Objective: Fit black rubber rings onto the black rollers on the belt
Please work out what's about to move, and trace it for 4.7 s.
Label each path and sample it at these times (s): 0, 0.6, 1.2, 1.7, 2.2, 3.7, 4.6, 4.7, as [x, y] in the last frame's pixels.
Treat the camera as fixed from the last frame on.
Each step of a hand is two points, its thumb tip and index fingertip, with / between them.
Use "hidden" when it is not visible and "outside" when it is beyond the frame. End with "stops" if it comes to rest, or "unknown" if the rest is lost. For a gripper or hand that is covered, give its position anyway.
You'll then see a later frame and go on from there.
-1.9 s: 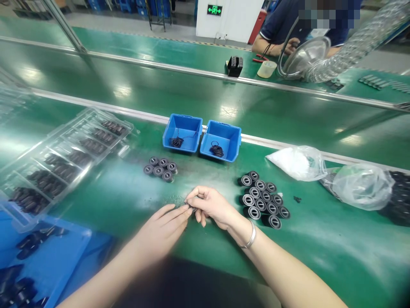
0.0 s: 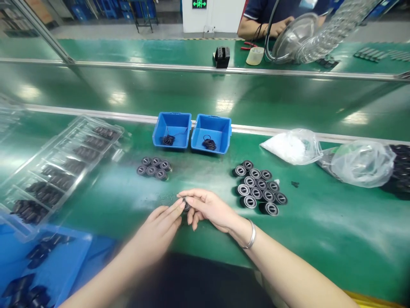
black roller: [186, 205] [184, 204] [183, 189] [174, 166] stops
black roller: [240, 171] [240, 171] [240, 171] [240, 171] hidden [195, 202] stops
left hand: [173, 226]/[184, 221] [174, 232]/[184, 227] [175, 214]/[182, 210] [168, 193]/[173, 193] [168, 204]/[174, 203] [175, 213]/[182, 210] [185, 226]/[197, 222] [185, 225]/[196, 222]
right hand: [185, 199]/[180, 198] [185, 204]/[181, 199] [195, 189]/[192, 183] [195, 192]/[192, 188] [228, 180]/[223, 170] [198, 197]/[202, 203] [190, 195]/[193, 198] [193, 194]/[191, 197]

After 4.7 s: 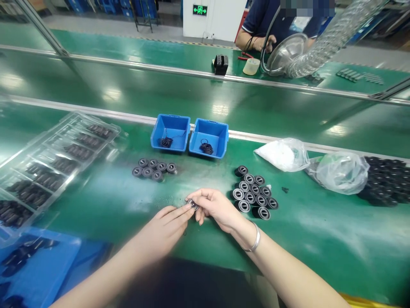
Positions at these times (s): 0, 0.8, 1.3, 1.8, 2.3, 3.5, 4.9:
black roller: [193, 204] [191, 208] [188, 207] [170, 183] [168, 176] stops
black roller: [237, 195] [237, 195] [237, 195] [237, 195] [235, 195] [189, 202] [193, 207]
left hand: [181, 228]/[192, 225] [183, 233]/[189, 230] [182, 235]/[192, 227] [169, 206]/[173, 205] [159, 201]/[165, 198] [171, 213]/[180, 209] [179, 233]/[193, 227]
right hand: [190, 197]/[188, 199] [191, 201]/[185, 202] [191, 200]/[186, 201] [195, 203]/[191, 195] [233, 198]/[232, 189] [193, 198]/[198, 205] [200, 209]/[189, 201]

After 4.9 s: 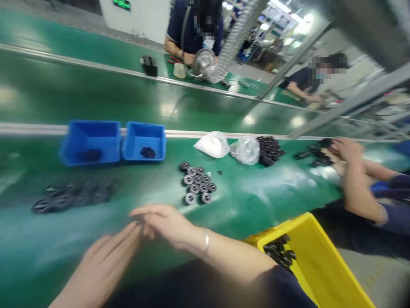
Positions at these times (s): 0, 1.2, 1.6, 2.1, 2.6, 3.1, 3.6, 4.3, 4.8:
black roller: [139, 220] [136, 219] [118, 185] [115, 180] stops
black roller: [190, 198] [190, 198] [190, 198] [178, 205] [140, 221] [138, 215] [143, 213] [144, 212] [146, 213]
left hand: [124, 258]/[142, 242] [130, 256]/[141, 245] [117, 210]/[124, 209] [125, 237]/[130, 244] [126, 234]/[132, 222] [123, 245]/[134, 237] [126, 248]/[138, 234] [131, 247]/[144, 231] [136, 250]/[148, 231]
right hand: [146, 219]/[131, 216] [133, 213]/[130, 216] [150, 218]/[142, 215] [178, 211]/[172, 201] [135, 224]/[141, 230] [136, 210]/[143, 215] [131, 208]/[137, 209] [141, 210]/[133, 207] [141, 202]/[132, 209]

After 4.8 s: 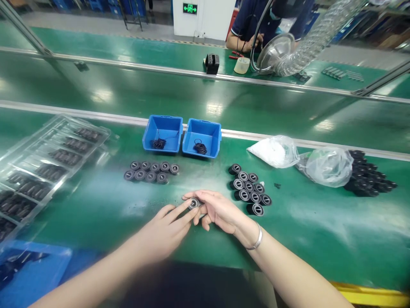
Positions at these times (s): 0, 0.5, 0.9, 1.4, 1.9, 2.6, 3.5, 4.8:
black roller: [193, 204] [193, 205] [193, 204] [190, 206] [176, 181] [171, 181] stops
left hand: [184, 234]/[194, 222] [187, 235]/[198, 221] [186, 236]/[196, 221] [186, 236]/[195, 220] [177, 200]/[176, 180] [179, 198]/[174, 170] [87, 210]/[73, 191] [132, 196]/[126, 177]
right hand: [195, 194]/[185, 198] [194, 197]/[187, 198] [195, 197]/[187, 198] [193, 197]/[189, 195] [192, 184]/[191, 175] [172, 170]/[172, 164] [216, 190]/[212, 183] [201, 149]/[203, 145]

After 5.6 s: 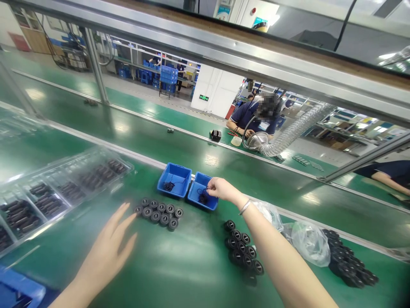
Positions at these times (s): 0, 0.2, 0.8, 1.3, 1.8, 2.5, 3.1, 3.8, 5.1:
black roller: [229, 226] [229, 226] [229, 226] [229, 226] [217, 236] [192, 255] stops
bunch of black rubber rings: [207, 192] [205, 193] [192, 245] [195, 250] [188, 252] [174, 260] [173, 262] [175, 275] hidden
left hand: [132, 235]/[137, 215] [166, 243]/[168, 215] [198, 249]/[196, 245] [198, 253]/[198, 236] [193, 250]/[191, 248] [179, 259]/[178, 256] [180, 257]/[182, 253] [173, 270]/[183, 269] [174, 285]/[187, 284]
right hand: [207, 191]/[210, 193] [206, 194]/[209, 198] [197, 250]/[197, 253] [199, 255]/[193, 252] [221, 229]/[223, 218] [189, 260]/[186, 253] [181, 259]/[183, 265] [193, 249]/[196, 258] [190, 246]/[184, 248]

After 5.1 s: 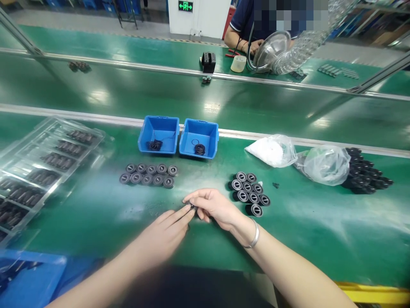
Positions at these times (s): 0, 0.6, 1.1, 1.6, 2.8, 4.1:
black roller: [193, 206] [192, 206] [191, 206] [190, 206] [192, 205] [162, 204]
left hand: [180, 233]/[194, 228] [181, 233]/[188, 231] [183, 233]/[190, 230] [179, 233]/[189, 227] [181, 235]/[188, 228] [152, 233]/[162, 223]

